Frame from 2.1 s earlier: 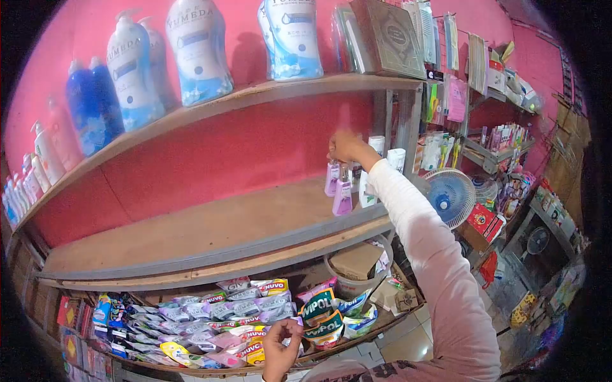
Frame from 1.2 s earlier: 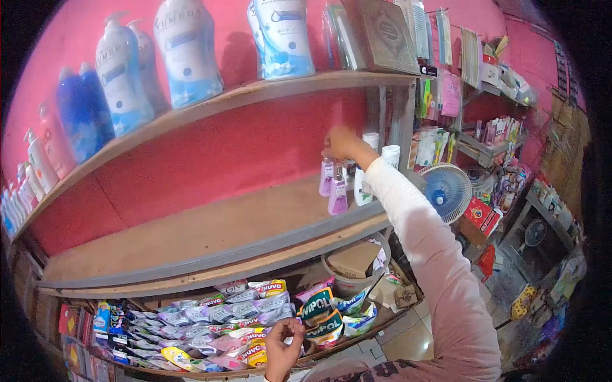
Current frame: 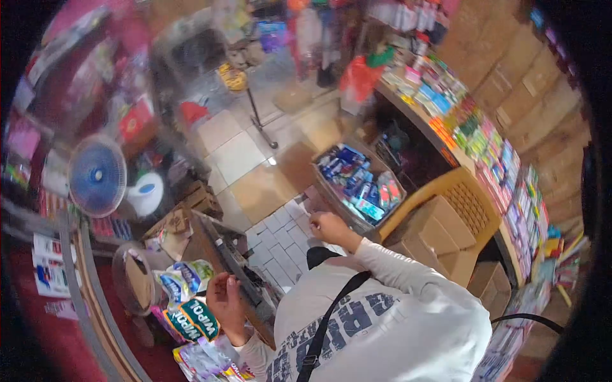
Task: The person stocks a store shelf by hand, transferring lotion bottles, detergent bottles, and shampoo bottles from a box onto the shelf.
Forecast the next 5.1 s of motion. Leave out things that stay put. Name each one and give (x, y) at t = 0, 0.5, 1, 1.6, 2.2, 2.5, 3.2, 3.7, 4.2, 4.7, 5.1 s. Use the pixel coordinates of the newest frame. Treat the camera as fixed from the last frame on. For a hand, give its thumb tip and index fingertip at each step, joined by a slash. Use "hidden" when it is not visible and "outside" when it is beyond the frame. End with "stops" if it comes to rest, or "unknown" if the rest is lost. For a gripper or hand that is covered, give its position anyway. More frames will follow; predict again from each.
teal bottle with white cap: (368, 208) (368, 208) (364, 202) (368, 198) (353, 196) (351, 192) (355, 196) (358, 202) (366, 199) (380, 203) (383, 190)
small clear bottle with red and green label: (384, 194) (384, 194) (384, 194) (384, 194) (384, 194) (383, 191) (385, 187) (364, 203) (371, 195) (360, 196) (352, 201)
small clear bottle with red and green label: (391, 185) (391, 185) (391, 185) (391, 185) (391, 185) (391, 185) (391, 185) (391, 185) (384, 188) (375, 189) (367, 192)
left hand: (231, 278)/(229, 275) (341, 223)/(337, 222) (355, 219)/(350, 218) (358, 212)/(353, 211) (353, 198)/(352, 198) (354, 194)/(352, 196) (359, 197)/(357, 201) (355, 197)/(355, 199) (363, 200)/(357, 200) (371, 193)/(365, 193) (367, 190)/(369, 193)
right hand: (313, 227)/(313, 224) (377, 211)/(384, 202) (374, 210)/(374, 203) (368, 212)/(376, 201) (378, 197)/(387, 190) (391, 186)/(398, 186) (383, 194)/(387, 193) (369, 203)/(371, 203) (373, 194)/(378, 194) (367, 200)/(368, 195) (386, 194)/(391, 189)

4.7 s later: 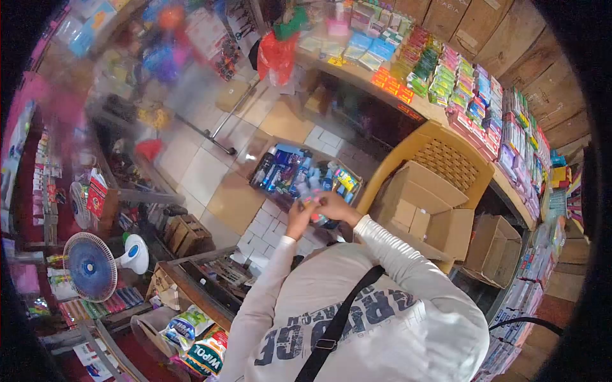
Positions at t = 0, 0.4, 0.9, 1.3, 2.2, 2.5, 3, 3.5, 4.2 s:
small clear bottle with red and green label: (308, 202) (297, 214) (290, 216) (283, 220) (231, 304) (220, 360) outside outside outside
small clear bottle with red and green label: (317, 196) (302, 206) (295, 212) (282, 221) (173, 379) outside hidden hidden hidden
small clear bottle with blue and yellow label: (346, 180) (342, 178) (341, 176) (314, 198) (229, 266) (204, 336) outside hidden outside
left hand: (313, 202)/(310, 200) (304, 203)/(310, 203) (298, 209)/(304, 208) (294, 215)/(301, 213) (223, 290)/(231, 284) (217, 350)/(216, 344) outside outside outside
right hand: (311, 211)/(312, 202) (331, 197)/(337, 188) (350, 181)/(352, 179) (346, 178)/(347, 176) (241, 278)/(231, 269) (222, 340)/(211, 332) outside unknown

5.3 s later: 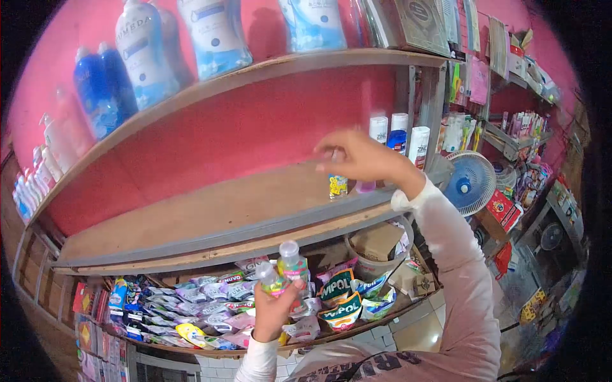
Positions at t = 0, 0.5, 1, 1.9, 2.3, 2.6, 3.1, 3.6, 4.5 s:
small clear bottle with red and green label: (273, 285) (269, 210) (259, 173) (263, 181) (267, 180) (275, 170) (300, 147) (309, 147) (312, 157)
small clear bottle with red and green label: (295, 272) (303, 181) (320, 132) (328, 161) stops
left hand: (299, 281)/(295, 276) (298, 200)/(291, 198) (259, 157)/(261, 159) (266, 169)/(266, 166) (269, 168)/(268, 163) (281, 160)/(277, 156) (308, 141)/(303, 135) (307, 142)/(301, 135) (309, 151)/(301, 144)
right hand: (323, 172)/(321, 154) (306, 175)/(299, 159) (323, 117)/(321, 106) (330, 151)/(326, 144) (331, 150)/(326, 143) (329, 145)/(327, 135) (300, 131)/(297, 118) (306, 134)/(311, 126) (311, 134)/(320, 121)

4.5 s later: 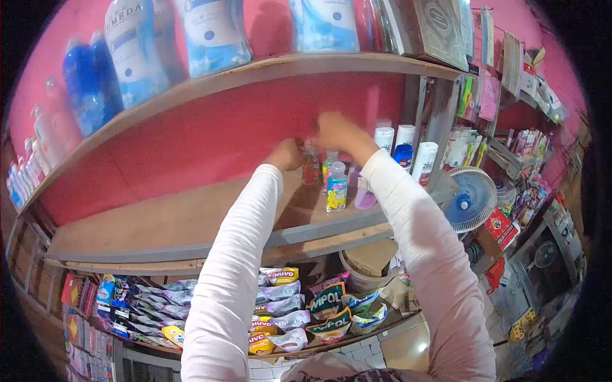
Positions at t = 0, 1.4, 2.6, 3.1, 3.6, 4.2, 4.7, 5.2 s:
teal bottle with white cap: hidden outside outside outside outside outside outside (282, 354)
small clear bottle with red and green label: (311, 166) hidden hidden hidden hidden hidden hidden (269, 206)
slim pale teal spray bottle: hidden outside hidden outside outside outside outside (355, 338)
left hand: (308, 159)/(300, 150) outside outside outside outside outside outside (279, 348)/(296, 340)
right hand: (312, 142)/(322, 128) outside outside outside outside outside outside (375, 344)/(387, 332)

